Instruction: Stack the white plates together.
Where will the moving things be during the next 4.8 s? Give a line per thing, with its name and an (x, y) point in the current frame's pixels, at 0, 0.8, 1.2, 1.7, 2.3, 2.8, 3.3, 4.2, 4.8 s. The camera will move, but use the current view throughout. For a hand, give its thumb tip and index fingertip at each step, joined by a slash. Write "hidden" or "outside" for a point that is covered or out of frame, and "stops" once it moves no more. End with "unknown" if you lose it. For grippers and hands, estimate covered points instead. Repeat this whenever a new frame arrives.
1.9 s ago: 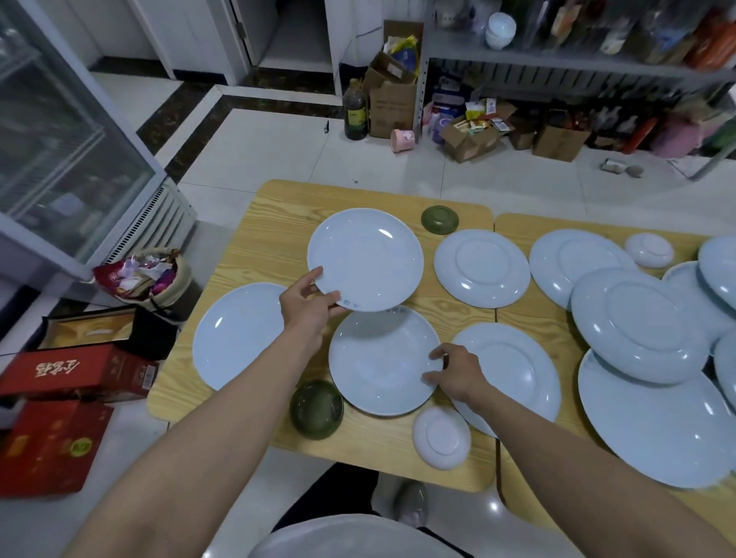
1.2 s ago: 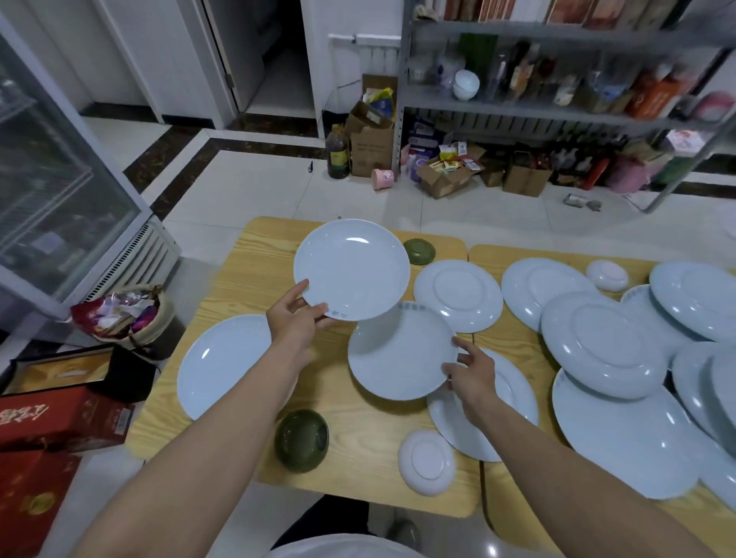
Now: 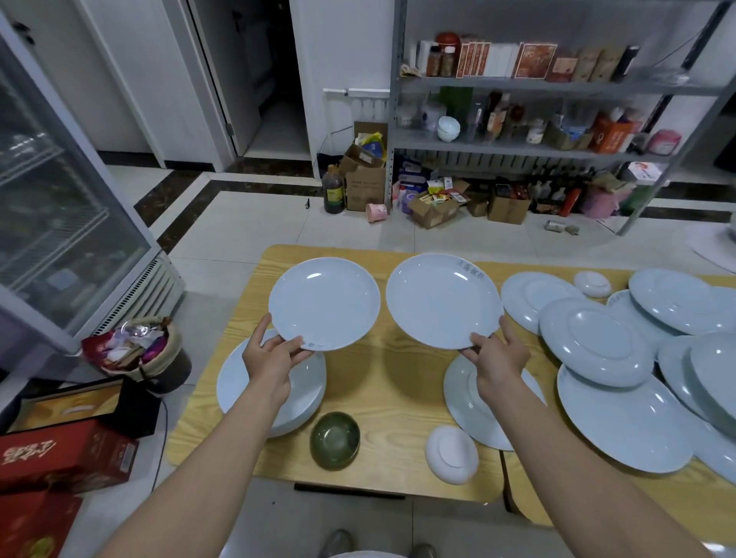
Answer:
white plate with blue lettering: (324, 303) (283, 332) (269, 353) (267, 368) (265, 376) (264, 384) (267, 383) hidden hidden
white plate with blue lettering: (444, 300) (380, 303) (357, 309) (347, 318) (320, 330) (289, 353) (277, 367) (277, 373) (272, 373)
left hand: (305, 340)/(270, 315) (264, 370)/(230, 349) (248, 389)/(214, 370) (240, 405)/(208, 384) (239, 409)/(209, 387) (240, 413)/(217, 385) (237, 410)/(217, 384) (231, 414)/(218, 385) (222, 402)/(223, 378)
right hand: (465, 337)/(495, 320) (405, 335)/(434, 314) (385, 337)/(412, 313) (374, 344)/(400, 319) (348, 354)/(373, 327) (320, 373)/(344, 342) (310, 383)/(334, 350) (312, 388)/(330, 362) (318, 376)/(334, 360)

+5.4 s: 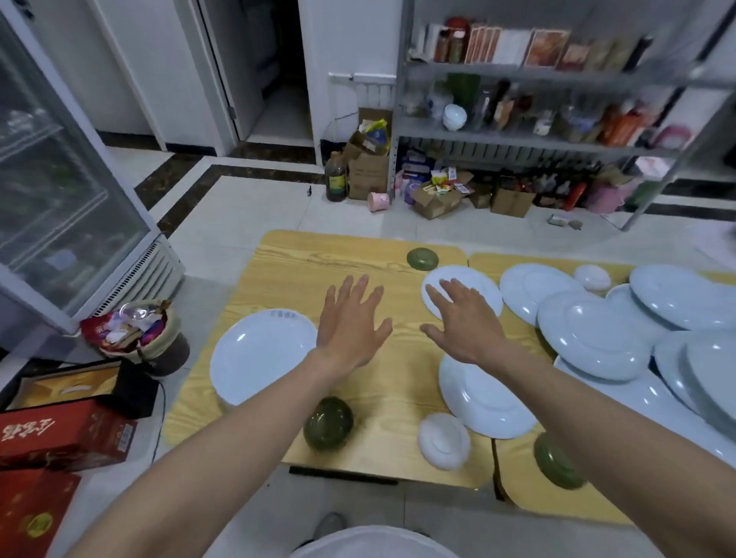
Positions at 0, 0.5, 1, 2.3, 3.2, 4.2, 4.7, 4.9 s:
white plate with blue lettering: (489, 391) (489, 391) (489, 391) (475, 378) (504, 284) (479, 359) (476, 371) (478, 369)
left hand: (390, 316)/(378, 281) (455, 322)/(441, 291) (464, 344)/(449, 317) (462, 372)/(431, 369) (487, 293)/(468, 273) (430, 360)/(442, 340) (430, 374)/(443, 356) (431, 362)/(436, 359)
right hand: (420, 320)/(430, 280) (482, 321)/(492, 283) (497, 341)/(514, 310) (495, 368)/(513, 370) (564, 264)/(553, 285) (519, 373)/(524, 359) (520, 388)/(516, 372) (522, 370)/(529, 378)

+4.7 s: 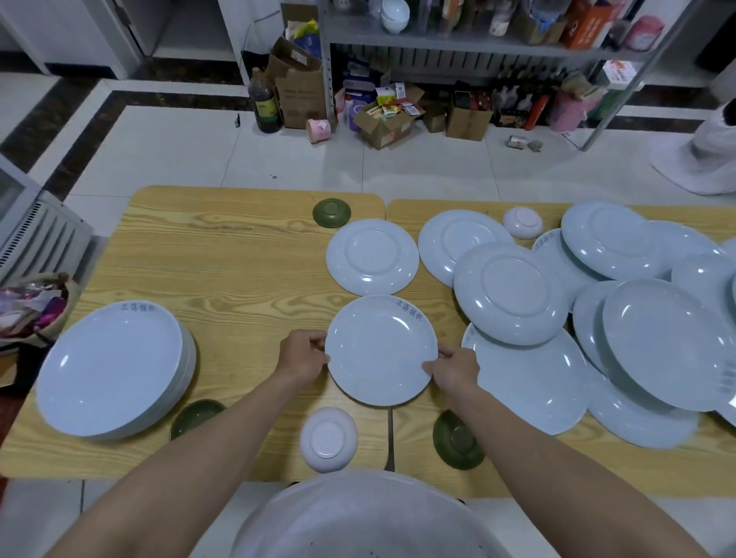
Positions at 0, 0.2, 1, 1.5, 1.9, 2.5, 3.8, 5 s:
white plate with blue lettering: (381, 350) (381, 349) (382, 350) (382, 350) (382, 350) (382, 350) (382, 351) (383, 315)
white plate with blue lettering: (371, 257) (371, 257) (371, 257) (375, 256) (370, 259) (368, 229) (439, 285) (459, 286)
left hand: (324, 362)/(338, 340) (324, 349)/(328, 346) (368, 265)/(354, 233) (367, 259)/(331, 250) (355, 261)/(325, 260) (353, 240)/(329, 232) (347, 316)/(343, 292) (354, 359)/(326, 321)
right hand: (425, 367)/(424, 347) (428, 347)/(433, 357) (397, 269)/(408, 228) (392, 253)/(414, 254) (386, 257)/(411, 261) (391, 228)/(403, 227) (456, 331)/(488, 308) (481, 334)/(518, 305)

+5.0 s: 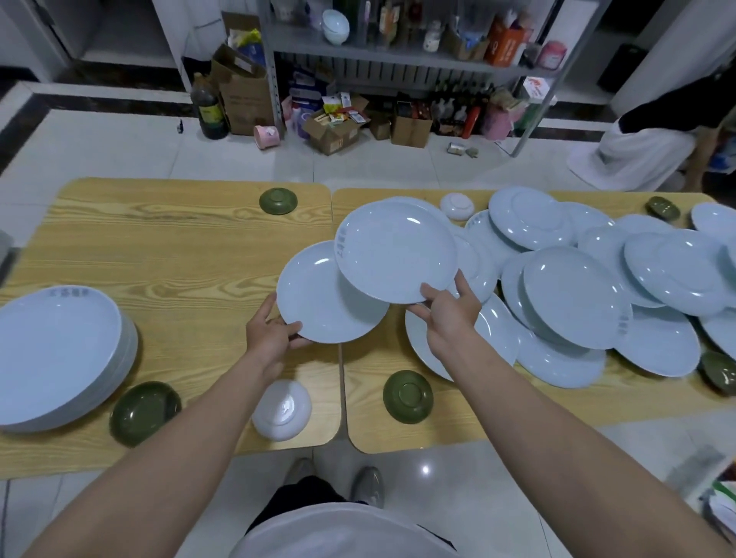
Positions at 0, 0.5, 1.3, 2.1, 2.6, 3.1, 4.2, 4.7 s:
white plate with blue lettering: (332, 291) (284, 271) (98, 308) (44, 351) (49, 355) (66, 351) hidden hidden
white plate with blue lettering: (397, 251) (361, 221) (193, 243) (114, 288) (77, 319) (65, 342) (66, 336) (66, 336)
left hand: (304, 328)/(275, 297) (263, 320)/(217, 293) (40, 371)/outside outside outside outside outside (190, 319)/(173, 287)
right hand: (417, 288)/(448, 263) (390, 261)/(419, 232) (210, 289)/(260, 252) (119, 330)/(176, 289) (82, 355)/(135, 312) (84, 358)/(120, 323) (94, 349)/(113, 343) (240, 333)/(247, 273)

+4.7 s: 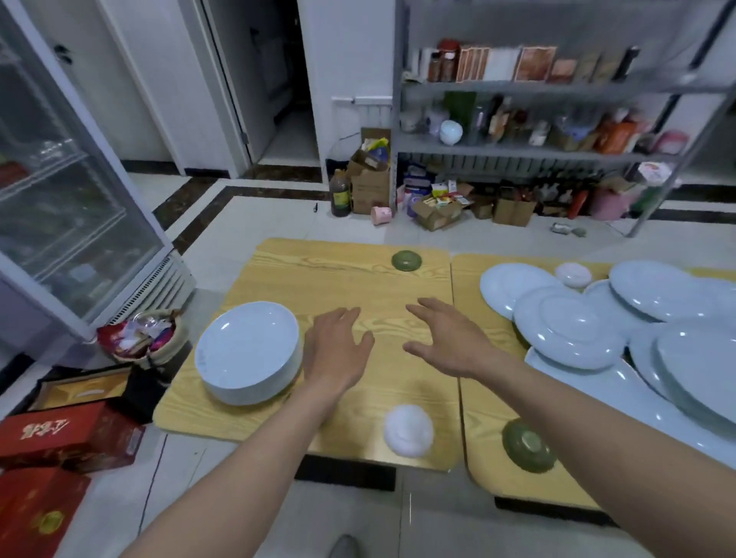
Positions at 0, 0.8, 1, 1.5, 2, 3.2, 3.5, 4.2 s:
white plate with blue lettering: (707, 368) (707, 368) (707, 368) (707, 368) (707, 368) outside outside outside
left hand: (368, 327)/(355, 305) (643, 352)/(622, 313) (654, 342)/(635, 308) (687, 334)/(667, 305) (710, 353)/(687, 324) outside outside outside
right hand: (403, 341)/(408, 300) (694, 376)/(716, 329) (702, 360)/(724, 318) outside outside outside outside outside

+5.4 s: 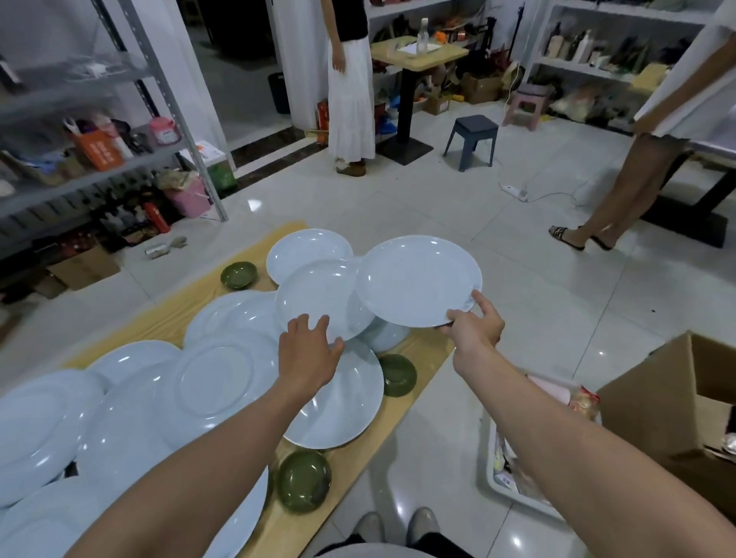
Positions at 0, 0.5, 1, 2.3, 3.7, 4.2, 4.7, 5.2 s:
white plate with blue lettering: (419, 281) (415, 276) (411, 279) (402, 258) outside outside outside outside
white round plate: (325, 300) (325, 300) (323, 300) (324, 296) outside hidden hidden outside
left hand: (339, 334)/(323, 314) (329, 328)/(311, 327) (331, 332)/(309, 327) (325, 344)/(271, 326) outside unknown
right hand: (446, 315)/(473, 291) (445, 305)/(466, 281) (443, 306)/(462, 281) (442, 290)/(465, 263) outside outside outside outside

